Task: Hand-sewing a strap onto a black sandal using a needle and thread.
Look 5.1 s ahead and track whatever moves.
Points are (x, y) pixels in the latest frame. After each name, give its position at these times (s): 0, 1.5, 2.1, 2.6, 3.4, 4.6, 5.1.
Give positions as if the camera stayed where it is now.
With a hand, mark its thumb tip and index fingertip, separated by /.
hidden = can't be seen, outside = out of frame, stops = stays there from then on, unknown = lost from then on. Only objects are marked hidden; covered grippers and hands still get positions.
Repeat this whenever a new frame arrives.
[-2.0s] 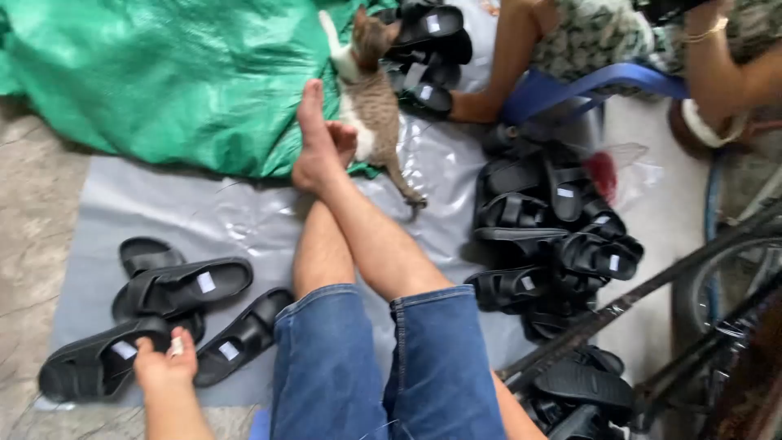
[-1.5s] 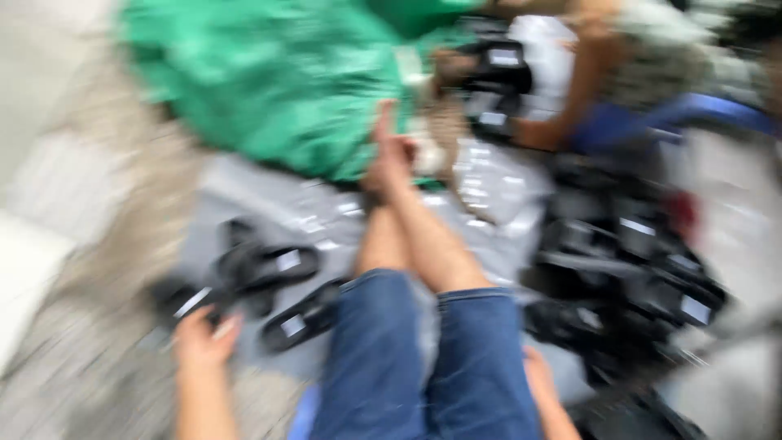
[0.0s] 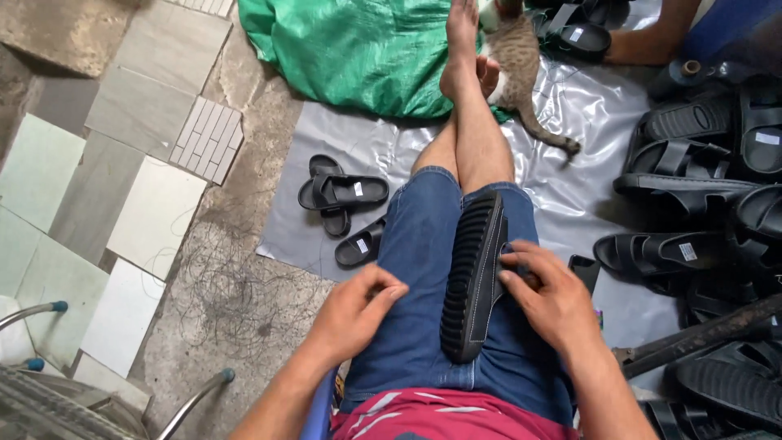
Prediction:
black sandal: (474, 276) (478, 265) (475, 258) (476, 258) (475, 259) (478, 253) (468, 254)
left hand: (401, 290)/(401, 294) (466, 368)/(465, 289) (464, 349)/(464, 283) (468, 348)/(467, 286) (467, 350)/(468, 290) (470, 346)/(472, 288) (436, 325)/(452, 326)
right hand: (506, 276)/(503, 262) (503, 348)/(482, 320) (514, 346)/(484, 323) (506, 345)/(480, 324) (517, 347)/(483, 326) (494, 332)/(480, 320) (492, 327)/(478, 280)

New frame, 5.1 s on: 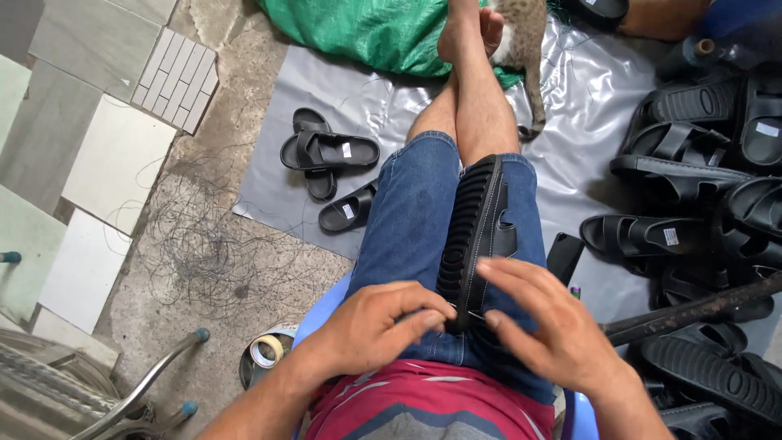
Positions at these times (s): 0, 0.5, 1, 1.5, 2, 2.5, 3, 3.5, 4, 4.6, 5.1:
sewing awl needle: (478, 317) (478, 319) (471, 311) (533, 318) (590, 326) (487, 313) (502, 316) (528, 195) (518, 127) (530, 120) (505, 223)
thin sewing thread: (450, 307) (454, 314) (475, 311) (492, 309) (505, 307) (428, 327) (415, 304) (500, 241) hidden hidden (505, 283)
left hand: (437, 316)/(452, 316) (437, 305)/(448, 298) (441, 294)/(459, 291) (443, 327)/(466, 301) (413, 306)/(436, 268) (15, 265)/(18, 270) (54, 242)/(33, 225) (477, 317)/(467, 236) (466, 310)/(462, 238) (466, 312)/(464, 242) (459, 335)/(470, 258)
right hand: (492, 318)/(481, 269) (506, 309)/(475, 311) (458, 329)/(463, 302) (479, 334)/(466, 297) (576, 343)/(586, 319) (493, 321)/(494, 313) (506, 327)/(502, 321) (516, 201)/(524, 199) (503, 134)/(509, 138) (516, 122)/(520, 127) (615, 226)/(610, 189)

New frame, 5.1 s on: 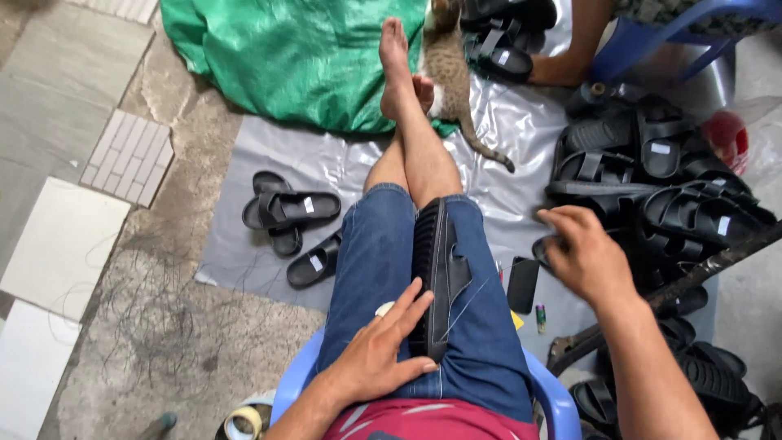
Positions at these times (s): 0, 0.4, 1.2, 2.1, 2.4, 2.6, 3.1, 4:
sewing awl needle: (457, 256) (451, 345) (447, 334) (444, 338) (447, 337) (447, 337) (437, 334) (436, 336)
thin sewing thread: (462, 312) (443, 362) (443, 362) (443, 362) (443, 362) (443, 362) (443, 362) (417, 332)
left hand: (431, 368)/(430, 293) (431, 365)/(431, 295) (426, 359)/(429, 298) (429, 358)/(428, 297) (436, 356)/(436, 300) (434, 355)/(434, 299) (436, 356)/(434, 297) (410, 340)/(410, 321)
right hand: (550, 246)/(540, 215) (459, 350)/(457, 345) (468, 351)/(444, 329) (474, 349)/(443, 332) (472, 347)/(446, 333) (464, 343)/(444, 333) (449, 340)/(444, 333) (457, 354)/(443, 334)

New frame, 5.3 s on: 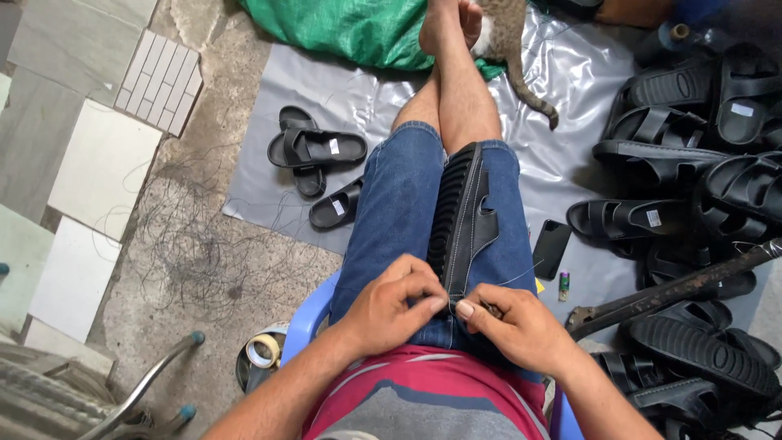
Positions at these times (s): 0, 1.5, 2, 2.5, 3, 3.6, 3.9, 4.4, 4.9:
sewing awl needle: (478, 308) (473, 322) (493, 322) (487, 266) (486, 267) (486, 267) (487, 274) (504, 319) (457, 288)
left hand: (440, 303)/(445, 300) (445, 313)/(449, 280) (444, 313)/(448, 280) (440, 315)/(450, 278) (427, 360)/(439, 369) (452, 307)/(435, 262) (434, 299)/(440, 266) (373, 279)/(386, 282) (435, 309)/(444, 249)
right hand: (460, 306)/(471, 330) (466, 325)/(461, 321) (469, 331)/(469, 322) (464, 269)/(466, 267) (462, 269)/(465, 264) (461, 270)/(463, 265) (462, 267)/(461, 260) (482, 325)/(483, 326) (494, 304)/(459, 285)

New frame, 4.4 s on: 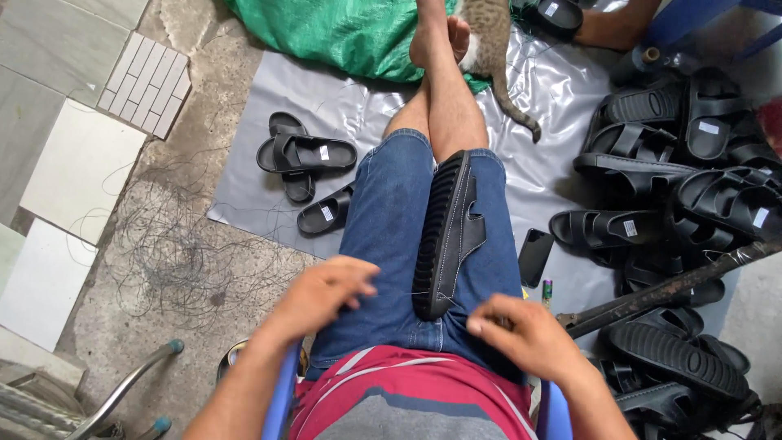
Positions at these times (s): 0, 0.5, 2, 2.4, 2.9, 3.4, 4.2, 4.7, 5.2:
sewing awl needle: (492, 320) (448, 289) (451, 286) (444, 285) (445, 287) (452, 286) (462, 284) (466, 297) hidden
thin sewing thread: (440, 296) hidden hidden hidden hidden hidden hidden (439, 290) (458, 297)
left hand: (365, 280)/(378, 283) (426, 309)/(435, 251) (438, 302)/(443, 246) (433, 304)/(436, 250) (416, 297)/(423, 300) (415, 295)/(451, 263) (450, 294)/(454, 293) (437, 325)/(437, 323) (434, 326)/(436, 323)
right hand: (471, 325)/(472, 327) (484, 305)/(450, 286) (464, 295)/(449, 282) (454, 290)/(448, 279) (460, 302)/(448, 280) (461, 304)/(448, 281) (464, 294)/(457, 278) (454, 306)/(466, 303) (659, 259)/(639, 266)

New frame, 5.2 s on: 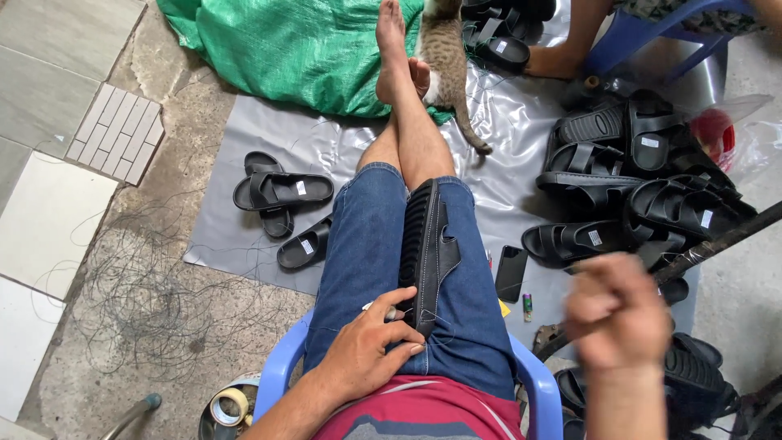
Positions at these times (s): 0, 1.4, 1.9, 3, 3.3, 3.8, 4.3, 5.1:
sewing awl needle: hidden (458, 303) (463, 314) (430, 302) stops
thin sewing thread: (437, 318) (404, 311) (411, 313) (432, 314) hidden hidden hidden (409, 299)
left hand: (418, 349)/(419, 345) (404, 331)/(410, 288) (382, 317)/(397, 297) (416, 321)/(414, 269) (418, 323)/(418, 268) (422, 322)/(421, 270) (422, 320)/(422, 269) (402, 307)/(408, 287)
right hand: (612, 264)/(596, 273) (434, 301)/(427, 294) (443, 314)/(434, 305) (461, 309)/(431, 299) (461, 313)/(430, 302) (453, 315)/(432, 303) (440, 309)/(430, 299) (440, 318)/(429, 300)

